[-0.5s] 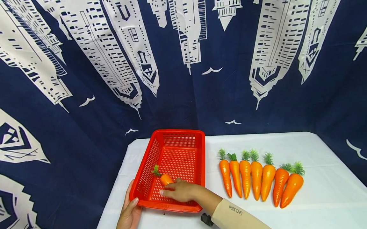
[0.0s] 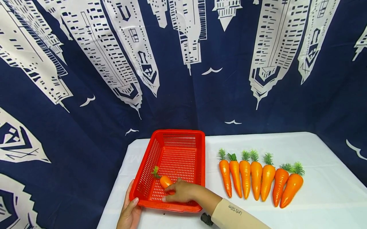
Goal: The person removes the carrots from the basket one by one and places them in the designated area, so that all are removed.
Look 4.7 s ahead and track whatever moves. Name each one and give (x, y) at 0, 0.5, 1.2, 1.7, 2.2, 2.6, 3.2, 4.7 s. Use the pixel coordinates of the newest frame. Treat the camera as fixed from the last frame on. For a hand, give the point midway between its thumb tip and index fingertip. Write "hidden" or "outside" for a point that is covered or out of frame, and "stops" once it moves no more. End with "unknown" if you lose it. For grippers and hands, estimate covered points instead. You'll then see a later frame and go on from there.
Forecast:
orange toy carrot with green leaves: (169, 185) (169, 185) (167, 182) (167, 177) (166, 172) (167, 167) (175, 161) (213, 156)
right hand: (167, 196) (168, 195) (168, 187) (169, 179) (170, 171) (172, 168) (181, 163) (220, 158)

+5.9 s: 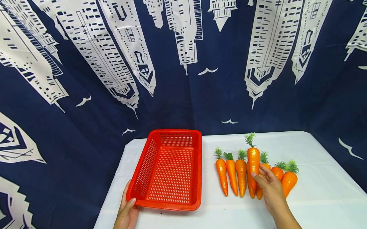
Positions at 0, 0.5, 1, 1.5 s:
orange toy carrot with green leaves: (253, 165) (270, 170) (289, 180) hidden
right hand: (259, 167) (275, 171) (296, 180) unknown

